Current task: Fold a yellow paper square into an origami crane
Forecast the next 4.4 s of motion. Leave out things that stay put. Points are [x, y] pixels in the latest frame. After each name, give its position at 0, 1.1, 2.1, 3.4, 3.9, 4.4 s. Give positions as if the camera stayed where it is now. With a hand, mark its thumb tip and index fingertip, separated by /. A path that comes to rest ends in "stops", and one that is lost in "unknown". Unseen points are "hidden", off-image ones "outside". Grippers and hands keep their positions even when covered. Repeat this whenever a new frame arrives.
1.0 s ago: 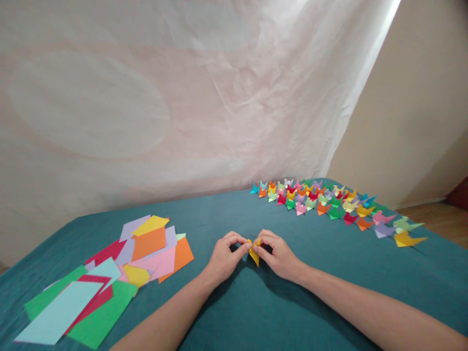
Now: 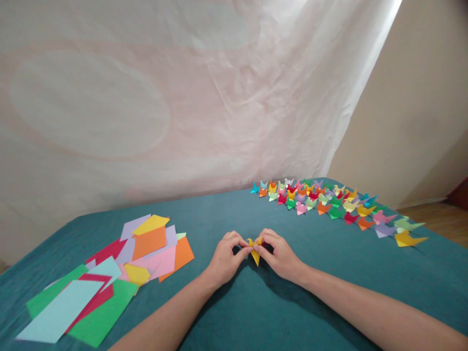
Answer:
yellow origami crane: [255, 251] [252, 252] [252, 247] [252, 248] [252, 249] [250, 242]
left hand: [252, 248]/[251, 252] [251, 250]/[250, 253] [247, 242]/[252, 244] [247, 250]/[250, 249] [248, 252]/[249, 250] [244, 242]/[246, 243]
right hand: [256, 246]/[257, 252] [254, 247]/[255, 254] [256, 243]/[257, 251] [252, 258]/[255, 249] [257, 249]/[256, 251] [257, 249]/[252, 238]

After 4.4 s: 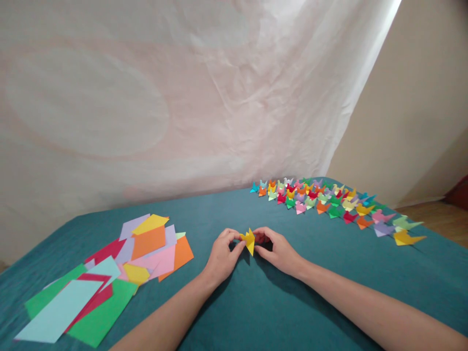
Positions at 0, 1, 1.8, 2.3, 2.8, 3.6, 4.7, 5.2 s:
left hand: [244, 241]/[246, 242] [252, 252]/[246, 232] [250, 249]/[249, 239] [256, 247]/[254, 249] [255, 250]/[254, 255] [256, 250]/[255, 255] [250, 249]/[254, 240] [248, 246]/[249, 246]
right hand: [257, 248]/[252, 237] [253, 245]/[255, 240] [254, 246]/[261, 253] [258, 244]/[259, 253] [257, 246]/[257, 249] [256, 247]/[258, 250] [260, 241]/[260, 242] [258, 243]/[256, 246]

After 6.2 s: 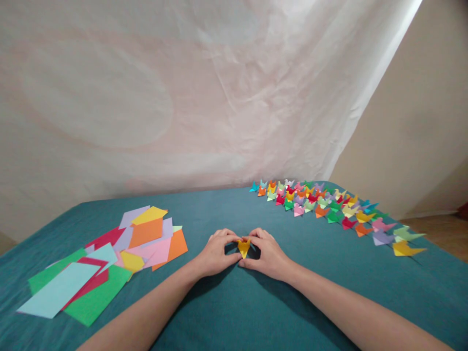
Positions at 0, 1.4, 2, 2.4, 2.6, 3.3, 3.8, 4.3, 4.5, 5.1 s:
right hand: [241, 264]/[241, 243] [250, 249]/[248, 251] [248, 250]/[248, 249] [245, 251]/[248, 247] [244, 252]/[247, 247] [243, 271]/[243, 243] [247, 257]/[243, 236] [245, 263]/[242, 231] [245, 262]/[243, 231] [253, 251]/[249, 237]

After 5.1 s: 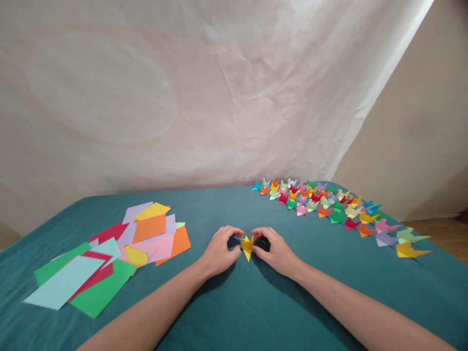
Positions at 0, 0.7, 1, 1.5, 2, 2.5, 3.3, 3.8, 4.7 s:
yellow origami crane: [247, 247] [247, 245] [250, 241] [310, 211] [312, 212] [312, 213] stops
left hand: [236, 248]/[245, 237] [247, 250]/[247, 243] [242, 247]/[245, 236] [239, 245]/[246, 240] [241, 243]/[246, 242] [241, 243]/[246, 242] [241, 243]/[246, 241] [238, 246]/[245, 241] [170, 223]/[162, 226]
right hand: [256, 248]/[252, 235] [252, 248]/[250, 246] [256, 240]/[255, 241] [316, 211]/[313, 214] [317, 213]/[315, 216] [317, 214]/[316, 217] [320, 211]/[323, 207] [260, 261]/[259, 262] [245, 263]/[245, 264]

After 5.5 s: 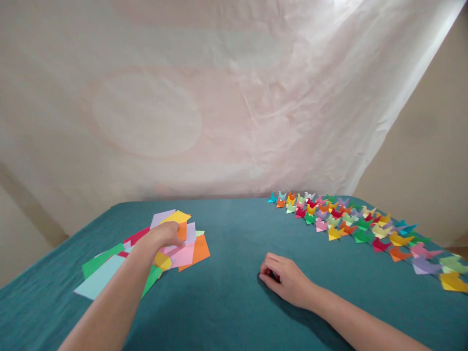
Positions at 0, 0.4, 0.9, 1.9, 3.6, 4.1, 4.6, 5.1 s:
lavender paper sheet: [158, 236] [158, 236] [158, 236] [158, 236] [157, 234] [149, 233] [137, 218] [234, 229]
left hand: [182, 244]/[179, 235] [178, 245]/[178, 230] [187, 256]/[193, 230] [157, 235]/[155, 230] [159, 236]/[143, 242] [150, 240]/[135, 246] [143, 217]/[131, 226] [229, 236]/[220, 244]
right hand: [265, 276]/[265, 279] [265, 276]/[264, 278] [265, 275]/[265, 277] [265, 276]/[265, 279] [265, 276]/[265, 278] [266, 276]/[266, 280] [265, 277]/[265, 282] [272, 265]/[267, 247]

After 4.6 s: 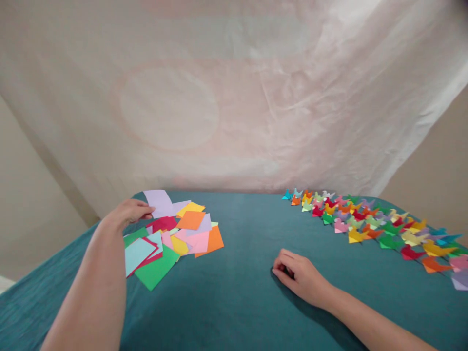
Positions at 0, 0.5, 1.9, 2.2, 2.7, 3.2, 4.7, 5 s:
lavender paper sheet: [159, 204] [253, 220] [151, 223] [157, 224] stops
lavender paper sheet: [181, 206] [181, 206] [181, 206] [181, 206] [177, 204] hidden [278, 261] [280, 260]
left hand: [163, 204]/[153, 212] [245, 227]/[235, 234] [154, 219]/[152, 212] [174, 218]/[181, 210] [172, 212]/[177, 211] unknown
right hand: [278, 271]/[278, 275] [286, 259]/[282, 241] [287, 262]/[273, 257] [288, 262]/[274, 257] [289, 261]/[274, 258] [288, 260]/[274, 258] [290, 275]/[291, 284] [290, 265]/[294, 275]

